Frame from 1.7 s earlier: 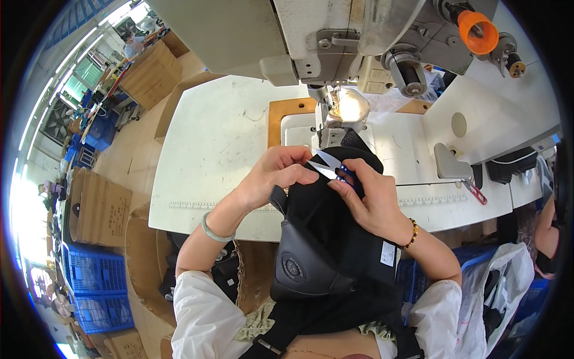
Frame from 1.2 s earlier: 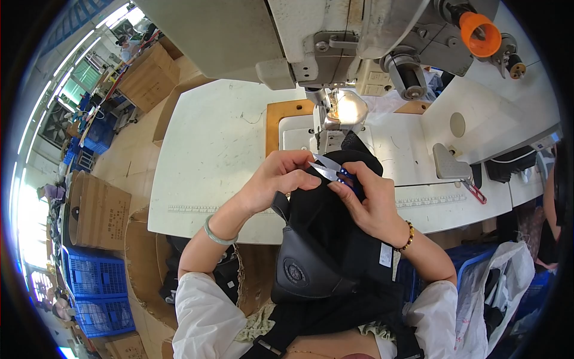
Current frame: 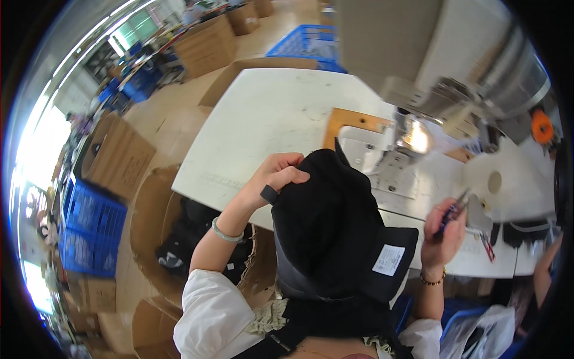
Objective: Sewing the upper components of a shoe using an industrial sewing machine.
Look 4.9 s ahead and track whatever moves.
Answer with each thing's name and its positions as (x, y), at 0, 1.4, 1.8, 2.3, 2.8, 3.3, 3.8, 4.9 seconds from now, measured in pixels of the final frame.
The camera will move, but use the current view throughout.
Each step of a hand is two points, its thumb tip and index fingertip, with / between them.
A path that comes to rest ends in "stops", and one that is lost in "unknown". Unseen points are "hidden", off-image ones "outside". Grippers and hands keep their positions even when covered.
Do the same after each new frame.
blue-handled thread snips: (450, 215) hidden hidden (437, 215) stops
black shoe upper with pull loop: hidden hidden hidden (183, 236) (136, 124) (284, 155) (278, 122) (279, 131)
left hand: (305, 175)/(302, 179) (185, 272)/(187, 273) (223, 228)/(224, 236) (194, 238)/(196, 243) (118, 162)/(119, 155) (238, 108)/(249, 111) (265, 166)/(300, 168) (270, 125)/(292, 134)
right hand: (452, 220)/(442, 205) (421, 191)/(434, 174) (412, 166)/(416, 168) (390, 171)/(402, 154) (393, 185)/(405, 176) (315, 186)/(325, 181) (297, 117)/(290, 115) (323, 151)/(342, 123)

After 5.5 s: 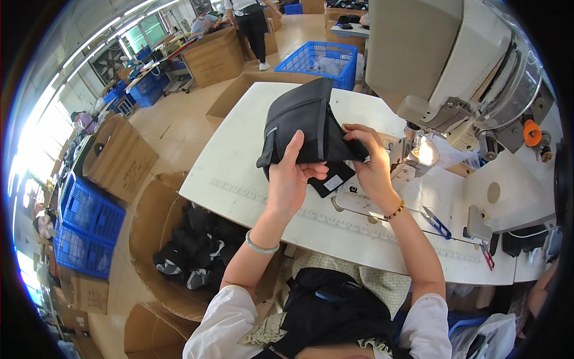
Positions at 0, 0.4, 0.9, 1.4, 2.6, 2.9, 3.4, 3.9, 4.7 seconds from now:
black shoe upper with pull loop: (305, 130) (321, 112) (364, 127) (362, 127) (370, 135) (368, 134) (372, 136) (380, 141) (394, 151)
left hand: (300, 135)/(315, 142) (348, 108)/(351, 113) (394, 115)/(397, 114) (393, 116)/(401, 117) (394, 124)/(398, 143) (392, 124)/(397, 139) (392, 128)/(398, 138) (389, 140)/(393, 131) (393, 140)/(394, 135)
right hand: (356, 153)/(352, 132) (411, 191)/(407, 191) (430, 134)/(407, 136) (427, 129)/(422, 136) (438, 143)/(432, 151) (435, 144)/(427, 151) (444, 145)/(438, 152) (431, 158)/(438, 178) (438, 157)/(435, 179)

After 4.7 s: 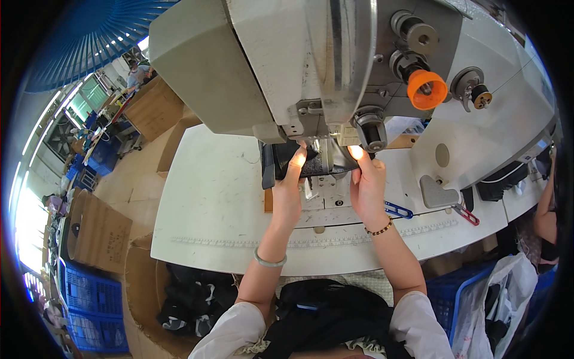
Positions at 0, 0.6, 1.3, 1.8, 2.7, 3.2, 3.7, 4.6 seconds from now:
left hand: (299, 153)/(302, 146) (305, 173)/(305, 155) (305, 166)/(305, 160) (305, 167)/(307, 155) (309, 161)/(309, 158) (306, 162)/(308, 157) (306, 161)/(308, 155) (303, 162)/(307, 160)
right hand: (357, 149)/(361, 173) (361, 156)/(370, 179) (364, 160)/(370, 183) (365, 157)/(368, 172) (366, 157)/(374, 177) (363, 157)/(374, 184) (364, 158)/(372, 182) (363, 149)/(360, 158)

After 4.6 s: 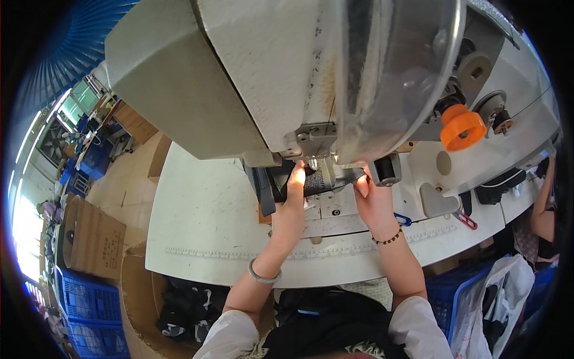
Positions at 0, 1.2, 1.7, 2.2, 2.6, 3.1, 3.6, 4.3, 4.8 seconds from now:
black shoe upper with pull loop: (291, 182) (279, 181) (273, 173) (272, 172) (269, 166) (256, 138) (277, 138) (286, 147) (296, 154)
left hand: (298, 174)/(303, 171) (300, 177)/(303, 170) (295, 161)/(306, 164) (295, 159)/(308, 168) (297, 157)/(307, 162) (262, 121)/(276, 114) (248, 136)/(269, 123) (273, 132)/(281, 131) (282, 138)/(297, 138)
right hand: (363, 159)/(359, 168) (361, 155)/(360, 160) (356, 156)/(369, 169) (352, 166)/(357, 170) (359, 154)/(358, 152) (357, 143)/(350, 138) (333, 140)/(333, 133) (351, 138)/(354, 121) (345, 144)/(345, 135)

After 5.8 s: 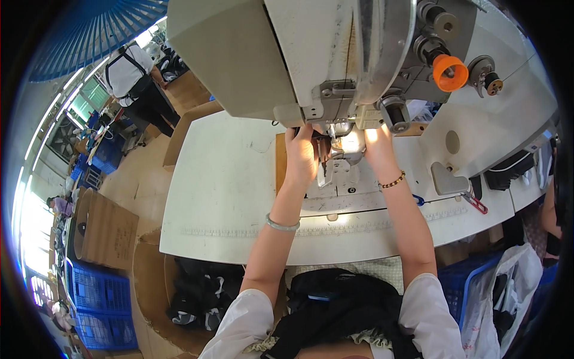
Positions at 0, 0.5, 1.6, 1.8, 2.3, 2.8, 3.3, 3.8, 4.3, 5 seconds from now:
black shoe upper with pull loop: (317, 137) (312, 143) (327, 157) (327, 157) (327, 158) (325, 157) (327, 156) (327, 154) (327, 151) (329, 149)
left hand: (310, 118)/(316, 120) (316, 140)/(319, 136) (317, 169)/(325, 153) (324, 162)/(325, 152) (321, 161)/(322, 155) (322, 167)/(322, 150) (321, 170)/(321, 151) (322, 156)/(323, 150) (321, 155)/(326, 143) (319, 143)/(323, 137)
right hand: (360, 113)/(360, 111) (370, 120)/(376, 130) (370, 135)/(372, 140) (369, 134)/(368, 135) (370, 133)/(369, 135) (371, 130)/(373, 138) (370, 131)/(371, 137) (369, 132)/(372, 140) (371, 132)/(375, 138) (368, 133)/(373, 133)

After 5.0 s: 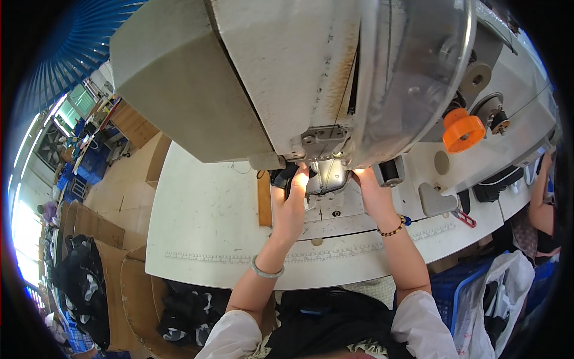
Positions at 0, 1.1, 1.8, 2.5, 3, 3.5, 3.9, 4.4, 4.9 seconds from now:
black shoe upper with pull loop: (311, 179) (309, 178) (309, 179) (306, 178) (305, 176) (306, 174) (306, 174) (300, 173) (206, 235)
left hand: (300, 175)/(304, 166) (301, 176)/(305, 170) (304, 178)/(305, 172) (297, 174)/(305, 175) (298, 166)/(303, 175) (297, 159)/(301, 159) (297, 158)/(301, 157) (293, 157)/(300, 156) (199, 257)/(193, 242)
right hand: (353, 158)/(359, 159) (345, 168)/(357, 165) (347, 167)/(351, 157) (347, 175)/(347, 149) (343, 169)/(346, 150) (343, 161)/(343, 148) (344, 161)/(349, 147) (346, 163)/(350, 149) (272, 249)/(255, 219)

